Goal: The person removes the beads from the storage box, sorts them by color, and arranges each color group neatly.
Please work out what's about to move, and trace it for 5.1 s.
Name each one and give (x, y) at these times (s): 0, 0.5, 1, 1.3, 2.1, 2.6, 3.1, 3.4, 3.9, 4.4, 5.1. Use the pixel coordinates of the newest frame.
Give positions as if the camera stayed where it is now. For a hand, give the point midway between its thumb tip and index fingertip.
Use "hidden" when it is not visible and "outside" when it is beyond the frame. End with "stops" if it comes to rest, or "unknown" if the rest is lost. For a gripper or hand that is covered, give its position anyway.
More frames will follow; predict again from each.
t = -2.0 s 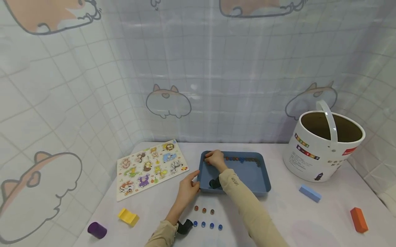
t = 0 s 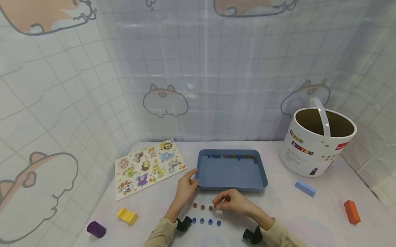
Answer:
blue glass bead: hidden hidden hidden hidden hidden hidden hidden (208, 151) (218, 157) (227, 174) (227, 217)
right hand: (210, 207) (211, 209) (211, 205) (213, 177) (206, 153) (198, 159) (197, 157) (203, 151) (215, 157) (222, 174) (222, 221)

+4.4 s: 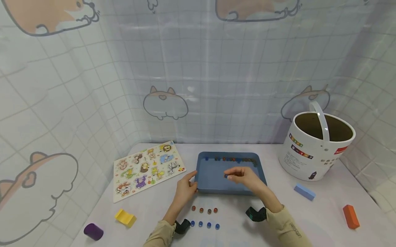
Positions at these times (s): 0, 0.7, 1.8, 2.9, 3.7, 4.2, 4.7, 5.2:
blue glass bead: (226, 176) (226, 220) (226, 227) stops
blue glass bead: (207, 158) (207, 158) (207, 158) (207, 158) (205, 157) (204, 156) (216, 159) (226, 185)
right hand: (221, 177) (221, 224) (225, 185) (206, 155) (195, 162) (198, 155) (211, 158) (221, 186)

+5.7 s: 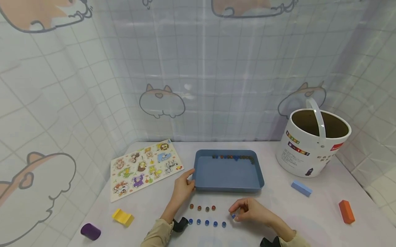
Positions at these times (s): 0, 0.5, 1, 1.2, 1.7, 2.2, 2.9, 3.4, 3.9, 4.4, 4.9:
blue glass bead: (233, 215) (234, 225) stops
red glass bead: hidden hidden hidden hidden hidden hidden hidden hidden (215, 156) (219, 157) (226, 181)
right hand: (228, 219) (229, 229) (228, 231) (228, 228) (233, 186) (215, 149) (207, 155) (210, 160) (211, 158) (216, 159) (222, 182)

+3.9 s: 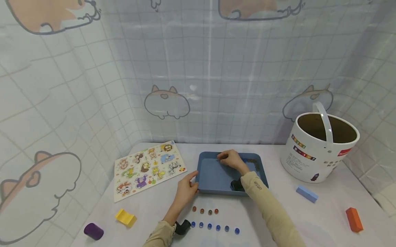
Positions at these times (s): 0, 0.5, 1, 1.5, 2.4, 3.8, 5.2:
red glass bead: (218, 158) (223, 160) (230, 184) (222, 208) (225, 212) stops
right hand: (215, 160) (219, 161) (225, 185) (217, 210) (217, 209) (204, 159) (202, 161)

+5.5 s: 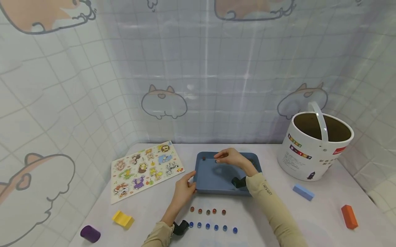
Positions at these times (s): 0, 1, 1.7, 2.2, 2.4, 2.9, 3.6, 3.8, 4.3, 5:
blue glass bead: (216, 161) (242, 202) (243, 231) stops
right hand: (211, 160) (239, 203) (238, 234) (240, 218) (240, 209) (226, 182) (206, 153) (201, 154) (198, 159) (195, 162)

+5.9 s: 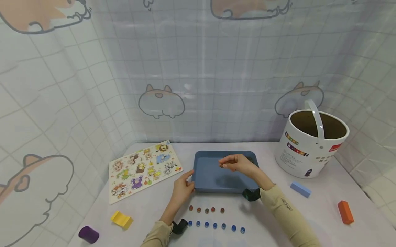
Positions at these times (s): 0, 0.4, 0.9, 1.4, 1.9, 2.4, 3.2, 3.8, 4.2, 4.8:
red glass bead: (221, 165) (228, 184) (233, 210) stops
right hand: (217, 165) (224, 186) (229, 212) (227, 214) (228, 210) (232, 167) (223, 154) (217, 159) (221, 160) (226, 157)

